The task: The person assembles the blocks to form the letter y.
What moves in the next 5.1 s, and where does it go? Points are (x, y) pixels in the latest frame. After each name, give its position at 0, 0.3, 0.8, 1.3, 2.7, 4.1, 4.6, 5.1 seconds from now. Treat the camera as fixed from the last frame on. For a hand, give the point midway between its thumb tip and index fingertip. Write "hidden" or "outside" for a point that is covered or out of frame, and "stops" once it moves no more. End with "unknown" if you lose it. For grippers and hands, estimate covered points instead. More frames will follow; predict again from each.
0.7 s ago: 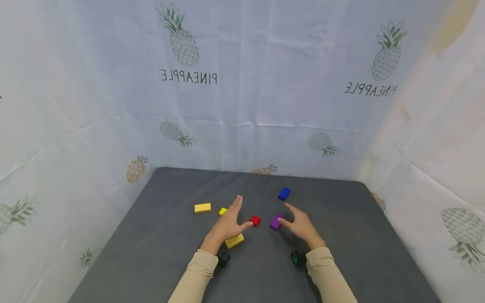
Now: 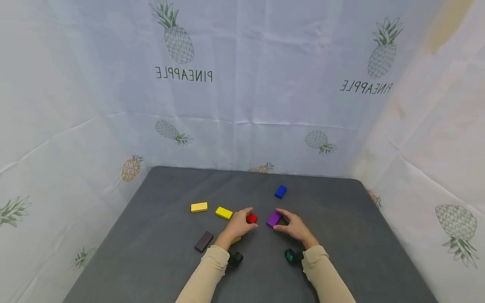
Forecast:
small red cube: (252, 218) (252, 219) (252, 219) (252, 220) (265, 217) (270, 210) stops
purple block: (274, 219) (274, 219) (274, 218) (274, 219) (274, 204) stops
left hand: (255, 219) (254, 220) (254, 222) (254, 223) (267, 221) (272, 213) stops
right hand: (275, 220) (274, 221) (273, 221) (274, 221) (274, 206) (276, 201) (274, 203) (273, 204)

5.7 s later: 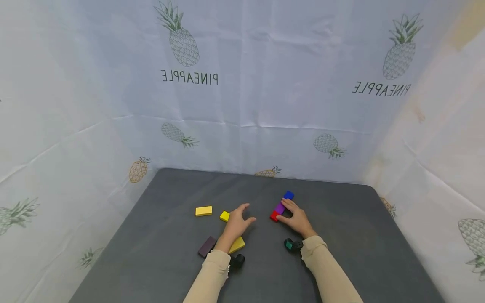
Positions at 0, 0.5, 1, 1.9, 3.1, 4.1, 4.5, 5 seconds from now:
bright yellow block: (227, 216) (229, 217) (232, 216) (234, 211) (266, 207) stops
left hand: (252, 214) (230, 214) (231, 218) (233, 213) (265, 209) (267, 210) (263, 208) (253, 203)

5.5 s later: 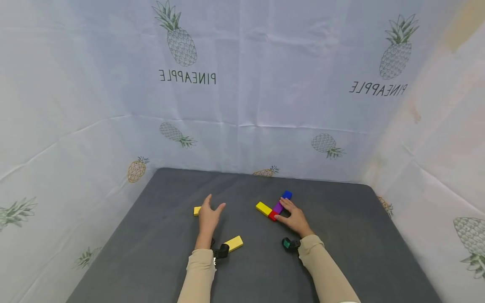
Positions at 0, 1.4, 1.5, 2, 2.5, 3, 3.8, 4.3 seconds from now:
pale yellow block: (199, 210) (207, 207) (208, 207) (207, 207) (214, 200) (229, 194) (251, 196) (252, 199)
left hand: (215, 201) (205, 211) (205, 211) (205, 210) (211, 202) (228, 195) (250, 198) (252, 200)

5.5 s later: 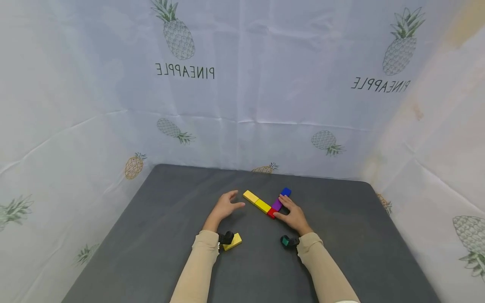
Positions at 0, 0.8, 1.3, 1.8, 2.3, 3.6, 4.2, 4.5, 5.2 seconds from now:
pale yellow block: (233, 242) (233, 242) (233, 242) (229, 246) (228, 247) (248, 226) (260, 227) (262, 227) (265, 223)
left hand: (240, 199) (240, 233) (240, 243) (232, 248) (229, 250) (249, 227) (262, 228) (265, 228) (266, 225)

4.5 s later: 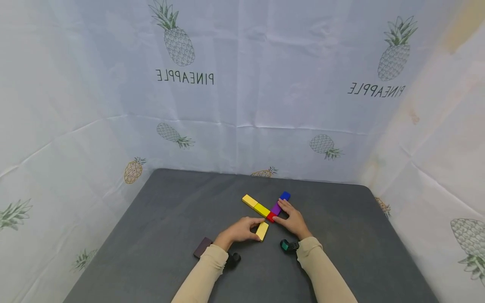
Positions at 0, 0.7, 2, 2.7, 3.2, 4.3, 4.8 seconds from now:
dark brown block: (203, 247) (203, 247) (203, 247) (203, 247) (203, 247) (201, 250) (212, 241)
left hand: (264, 232) (265, 229) (264, 230) (236, 229) (212, 241) (200, 254) (211, 245)

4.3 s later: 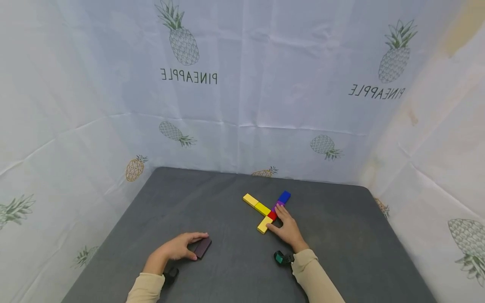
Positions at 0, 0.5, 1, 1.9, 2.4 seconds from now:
dark brown block: (202, 247) (213, 239) (237, 233) (254, 238) (255, 237)
left hand: (202, 251) (213, 243) (236, 235) (254, 240) (256, 238)

